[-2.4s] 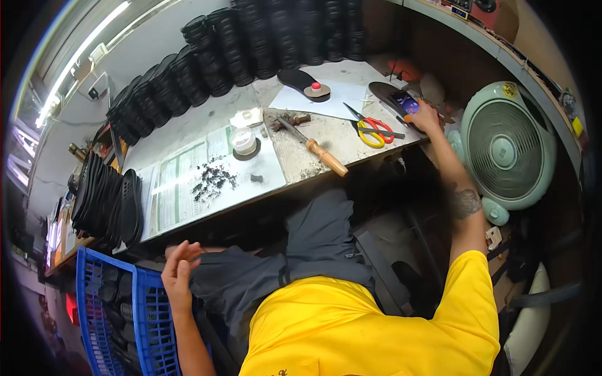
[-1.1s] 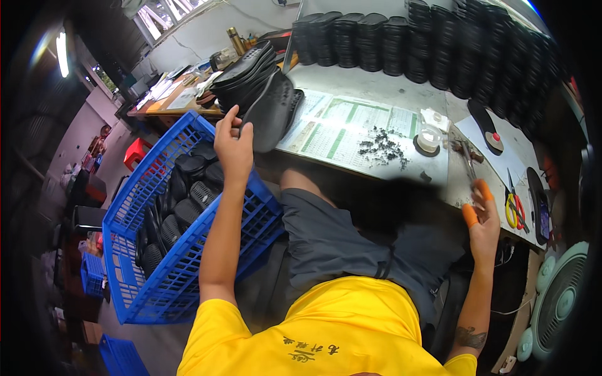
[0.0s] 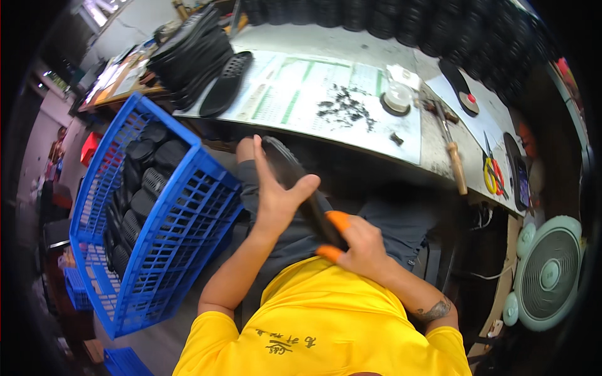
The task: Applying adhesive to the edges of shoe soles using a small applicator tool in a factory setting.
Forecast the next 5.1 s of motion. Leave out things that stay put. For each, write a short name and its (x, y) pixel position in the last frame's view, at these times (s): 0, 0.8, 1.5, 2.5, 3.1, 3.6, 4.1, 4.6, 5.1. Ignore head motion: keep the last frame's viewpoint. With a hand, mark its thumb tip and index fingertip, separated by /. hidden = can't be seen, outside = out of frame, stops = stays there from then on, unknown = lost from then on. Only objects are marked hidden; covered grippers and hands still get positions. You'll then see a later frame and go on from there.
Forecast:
black rubber shoe sole: (303, 193) (308, 172) (309, 188) (296, 168) (291, 169) (291, 169) hidden hidden hidden
wooden-handled soldering iron: (450, 146) (453, 145) (403, 150) (389, 141) (389, 147) (380, 172) (380, 173) (379, 170) (377, 175)
left hand: (315, 179)/(259, 138) (328, 204)/(309, 151) (335, 215)/(313, 165) (320, 202)/(299, 153) stops
right hand: (325, 246)/(330, 217) (456, 172)/(464, 163) (428, 185)/(429, 165) (422, 169)/(414, 143) (425, 176)/(419, 155) (412, 201)/(406, 177) (412, 201)/(405, 176) (411, 200)/(405, 174) (409, 203)/(404, 179)

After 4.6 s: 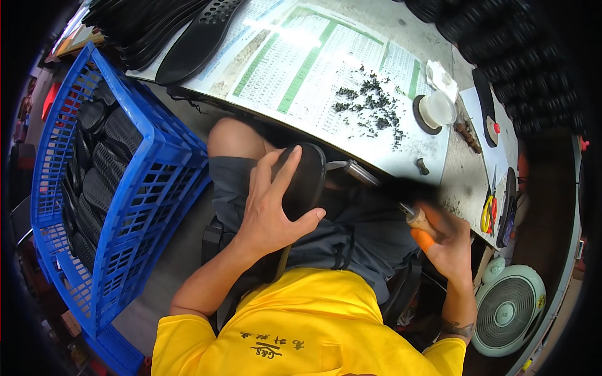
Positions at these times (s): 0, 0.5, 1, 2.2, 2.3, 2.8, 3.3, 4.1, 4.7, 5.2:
wooden-handled soldering iron: (390, 193) (386, 196) (403, 184) (421, 168) (420, 168) (417, 168) (418, 169) (422, 165) (392, 197) (391, 196)
right hand: (413, 231)/(416, 202) (409, 232)/(411, 205) (416, 226)/(421, 199) (439, 206)/(445, 177) (439, 206)/(445, 177) (437, 207)/(443, 179) (439, 207)/(444, 181) (446, 208)/(450, 187) (419, 236)/(424, 210) (416, 237)/(422, 209)

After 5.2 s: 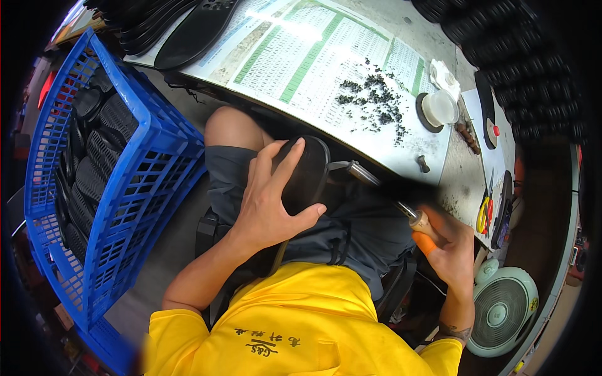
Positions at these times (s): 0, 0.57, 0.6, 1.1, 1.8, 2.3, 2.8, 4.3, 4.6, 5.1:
wooden-handled soldering iron: (390, 193) (392, 193) (393, 193) (386, 198) (392, 193) (391, 194) (395, 190) (386, 207) (397, 195) (395, 199)
right hand: (414, 234)/(421, 207) (413, 236)/(418, 209) (413, 236)/(418, 210) (408, 237)/(411, 212) (412, 233)/(418, 211) (412, 235)/(418, 211) (406, 235)/(410, 212) (406, 242)/(409, 219) (411, 234)/(417, 213) (414, 238)/(421, 215)

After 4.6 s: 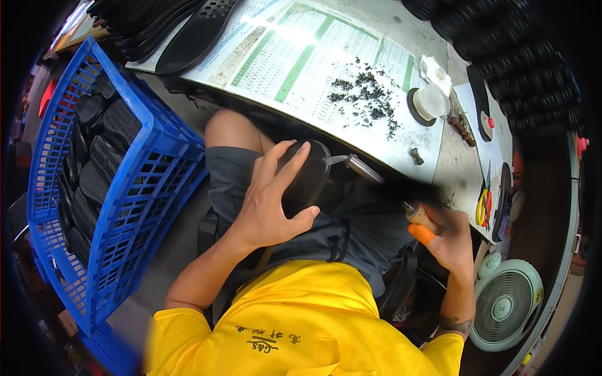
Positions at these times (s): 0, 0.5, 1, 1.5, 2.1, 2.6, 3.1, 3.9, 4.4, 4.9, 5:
black rubber shoe sole: (294, 198) (296, 198) (297, 197) (293, 198) (293, 200) (295, 200) (296, 199) (291, 206) (326, 206) stops
wooden-handled soldering iron: (392, 189) (390, 193) (385, 207) (384, 204) (381, 204) (383, 201) (392, 192) (473, 173) (465, 172) stops
small dark applicator: (416, 156) (416, 156) (416, 156) (416, 156) (416, 156) (416, 156) (416, 156) (416, 156) (416, 156) (444, 104) (440, 103)
right hand: (409, 228)/(414, 206) (412, 231)/(418, 208) (410, 240)/(415, 216) (406, 235)/(411, 212) (402, 237)/(404, 216) (403, 235)/(407, 215) (408, 227)/(414, 206) (459, 191)/(466, 186) (421, 172)/(433, 152) (444, 111)/(445, 104) (442, 108)/(442, 102)

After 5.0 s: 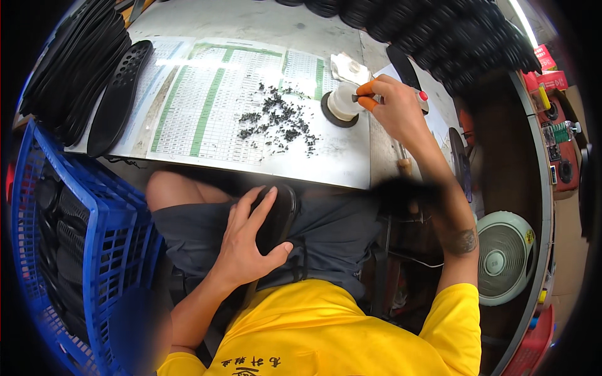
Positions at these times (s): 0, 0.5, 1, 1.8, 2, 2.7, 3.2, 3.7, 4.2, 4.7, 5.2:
small dark applicator: (356, 98) (345, 115) (287, 198) (286, 212) (287, 196) (288, 198) (290, 217) (287, 215) (293, 195) (303, 210) (300, 210)
left hand: (284, 248)/(274, 191) (279, 242)/(267, 184) (280, 243)/(266, 183) (280, 241)/(267, 183) (278, 240)/(265, 183) (272, 239)/(264, 185) (273, 238)/(262, 182) (278, 240)/(266, 184) (279, 245)/(271, 187) (277, 244)/(269, 186) (281, 247)/(274, 190)
right hand: (362, 101)/(361, 95) (350, 122)/(351, 112) (300, 205)/(297, 190) (302, 216)/(297, 205) (302, 203)/(298, 190) (304, 203)/(301, 193) (302, 221)/(299, 209) (298, 218)/(295, 207) (302, 202)/(300, 190) (312, 213)/(312, 201) (308, 214)/(306, 201)

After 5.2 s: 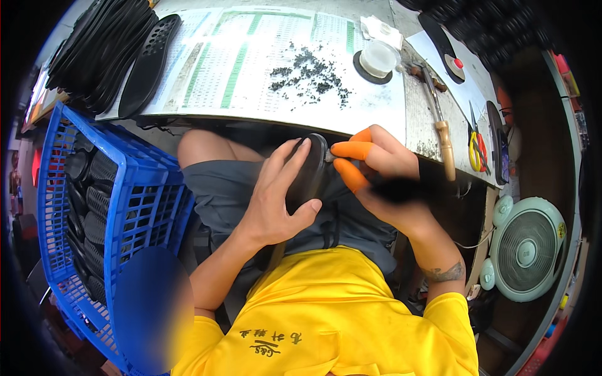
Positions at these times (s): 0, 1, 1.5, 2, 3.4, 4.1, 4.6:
black rubber shoe sole: (298, 196) (300, 191) (298, 190) (289, 183) (45, 145) (83, 134) (86, 141)
small dark applicator: (330, 155) (321, 175) (380, 109) (384, 115) stops
left hand: (312, 203)/(306, 143) (306, 198)/(300, 140) (309, 196)/(295, 140) (302, 189)/(288, 131) (64, 164)/(71, 144) (101, 139)/(78, 129) (90, 146)/(86, 137)
right hand: (340, 167)/(338, 151) (333, 180)/(329, 169) (382, 119)/(387, 109) (454, 141)/(459, 130) (462, 140)/(456, 134) stops

